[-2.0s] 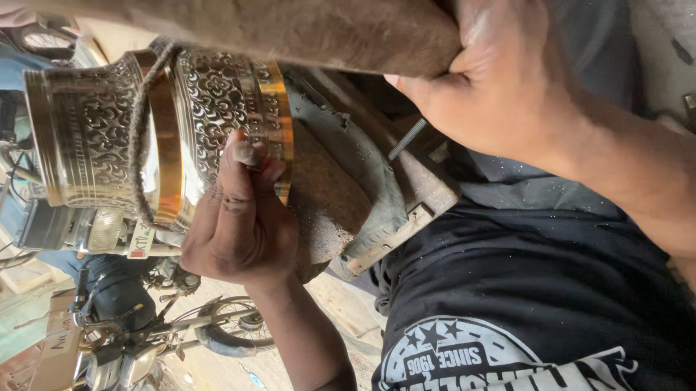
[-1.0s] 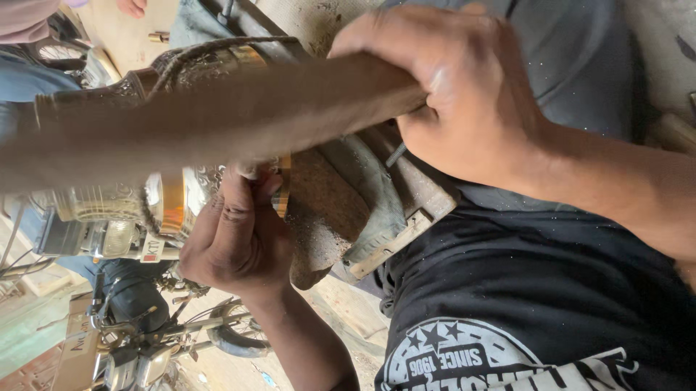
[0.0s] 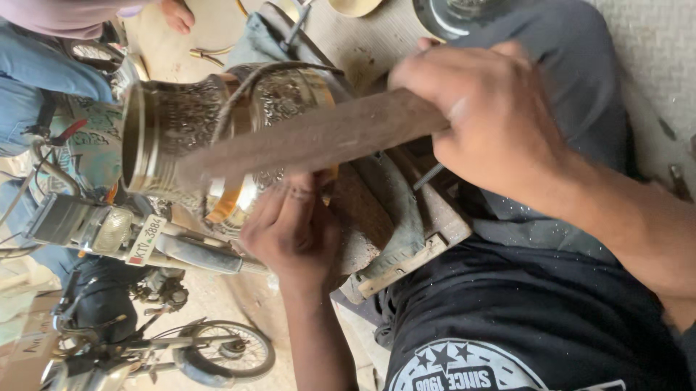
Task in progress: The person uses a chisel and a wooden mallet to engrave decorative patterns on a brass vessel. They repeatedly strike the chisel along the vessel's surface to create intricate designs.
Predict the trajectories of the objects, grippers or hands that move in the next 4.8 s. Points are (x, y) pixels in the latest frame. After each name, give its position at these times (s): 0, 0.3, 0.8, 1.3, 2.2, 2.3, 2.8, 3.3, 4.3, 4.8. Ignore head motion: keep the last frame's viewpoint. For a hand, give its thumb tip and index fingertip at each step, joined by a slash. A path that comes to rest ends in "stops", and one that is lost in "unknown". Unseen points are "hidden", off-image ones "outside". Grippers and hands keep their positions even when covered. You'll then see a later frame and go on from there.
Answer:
wooden mallet stick: (321, 136) (427, 34) (541, 17) (454, 5) (355, 130) (396, 59) (366, 101) (341, 94) outside outside
small metal chisel: (228, 212) (190, 234) (220, 221) (284, 206) (297, 183) (298, 181) (297, 179) (294, 180) (299, 178) (194, 231)
left hand: (308, 197)/(313, 159) (219, 229)/(176, 215) (240, 229)/(204, 205) (276, 221)/(259, 194) (289, 213)/(278, 189) (290, 216)/(277, 180) (287, 213)/(276, 178) (288, 207)/(275, 178) (292, 211)/(281, 172) (219, 232)/(153, 215)
right hand: (433, 110)/(401, 86) (464, 112)/(467, 67) (491, 122)/(512, 75) (444, 170)/(460, 96) (437, 124)/(395, 111) (410, 134)/(398, 105) (417, 119)/(391, 92) (399, 116)/(379, 90) (375, 151)/(370, 105) (437, 133)/(442, 84)

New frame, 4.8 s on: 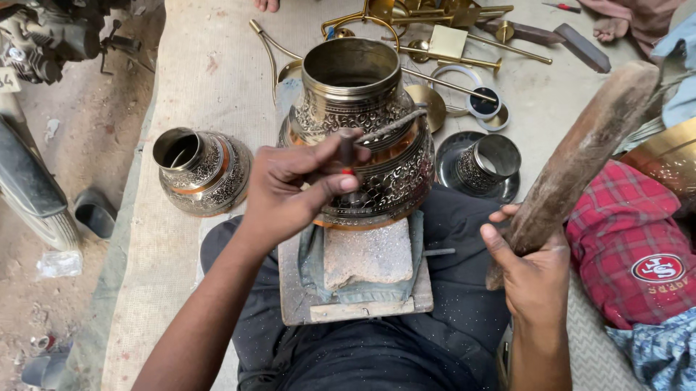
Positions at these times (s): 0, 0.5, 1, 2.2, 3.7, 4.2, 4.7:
wooden mallet stick: (571, 168) (579, 158) (481, 164) (431, 169) (457, 128) (431, 156) (495, 118)
small metal chisel: (348, 165) (435, 190) (404, 184) hidden (403, 172) (407, 171) (412, 169)
left hand: (352, 181)/(351, 132) (389, 208)/(440, 184) (363, 196)/(405, 168) (368, 198)/(397, 196) (379, 193)/(402, 161) (368, 192)/(399, 177) (370, 188)/(409, 154)
right hand: (484, 232)/(511, 210) (491, 231)/(529, 199) (500, 210)/(519, 188) (501, 192)/(485, 167) (501, 168)/(493, 140) (518, 181)/(498, 148) (517, 164)/(526, 126)

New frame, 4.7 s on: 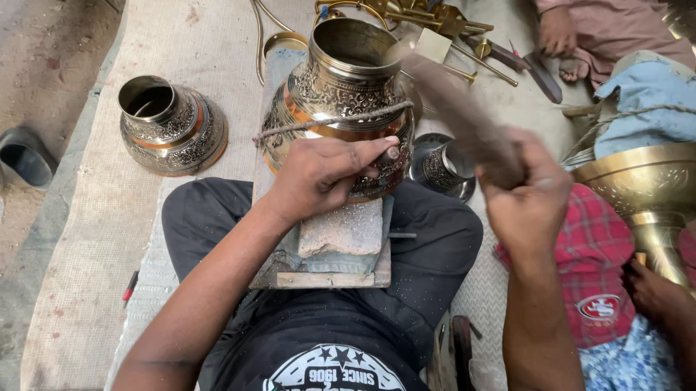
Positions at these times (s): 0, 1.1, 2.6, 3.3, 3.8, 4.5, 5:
wooden mallet stick: (465, 122) (465, 145) (432, 150) (523, 133) (438, 159) (464, 140) (470, 133)
small metal chisel: (390, 154) (412, 162) hidden (400, 146) (401, 141) (403, 135) (403, 134)
left hand: (350, 166)/(391, 139) (367, 168)/(422, 151) (357, 156)/(393, 141) (356, 155)/(396, 132) (356, 160)/(392, 145) (364, 149)/(407, 111) (363, 148)/(410, 111)
right hand: (476, 164)/(489, 132) (484, 181)/(495, 160) (494, 158)/(481, 124) (485, 158)/(499, 134) (483, 177)/(479, 149) (482, 159)/(482, 123) (477, 159)/(489, 124)

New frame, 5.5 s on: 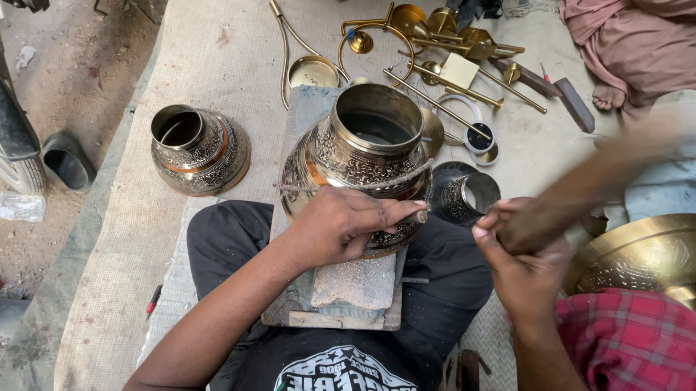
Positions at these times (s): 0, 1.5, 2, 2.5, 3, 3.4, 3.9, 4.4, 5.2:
wooden mallet stick: (582, 187) (523, 207) (485, 187) (448, 196) (605, 159) (474, 200) (522, 229) (469, 197) (439, 206)
small metal chisel: (415, 217) (423, 213) (395, 204) (393, 212) (391, 219) (398, 224) (405, 230) (402, 217) (394, 230)
left hand: (370, 226)/(418, 206) (373, 219)/(426, 204) (362, 219)/(397, 191) (369, 217)/(398, 196) (367, 229)/(393, 208) (366, 229)/(398, 210) (369, 238)/(403, 219) (367, 230)/(401, 208) (360, 238)/(393, 219)
right hand: (484, 227)/(502, 202) (469, 230)/(486, 215) (504, 224)/(515, 202) (519, 230)/(500, 199) (512, 217)/(536, 182) (507, 227)/(513, 202) (498, 236)/(508, 226) (515, 225)/(503, 197) (517, 243)/(499, 213)

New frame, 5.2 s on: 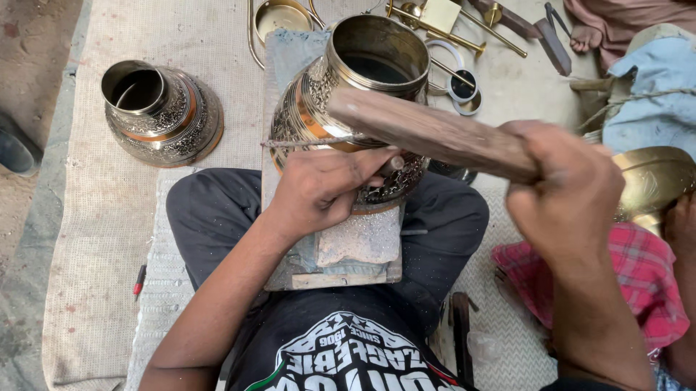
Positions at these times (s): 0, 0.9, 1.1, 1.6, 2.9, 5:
wooden mallet stick: (440, 135) (453, 179) (454, 164) (538, 148) (425, 158) hidden
small metal chisel: (394, 164) (395, 177) (395, 180) (389, 175) hidden (220, 166)
left hand: (354, 179)/(394, 148) (363, 175)/(395, 184) (356, 187)/(396, 164) (364, 183)/(389, 162) (368, 179)/(405, 177) (234, 176)/(219, 150)
right hand: (525, 168)/(510, 133) (521, 203)/(514, 181) (517, 196)/(508, 165) (493, 163)/(518, 153) (486, 160)/(471, 148) unknown

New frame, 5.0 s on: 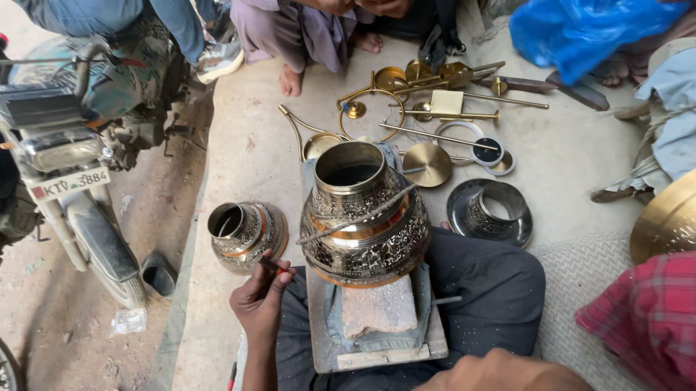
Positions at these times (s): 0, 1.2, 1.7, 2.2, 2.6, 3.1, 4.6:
wooden mallet stick: hidden (531, 209) (437, 239) (458, 219) (427, 236) (416, 217) (394, 171)
small metal chisel: (274, 266) (366, 232) (368, 242) (370, 254) (368, 255) (372, 251) (351, 249)
left hand: (285, 272)/(273, 254) (362, 249)/(361, 218) (371, 254)/(378, 239) (362, 263)/(362, 244) (361, 265)/(361, 252) (360, 264)/(362, 248) (345, 261)/(341, 240)

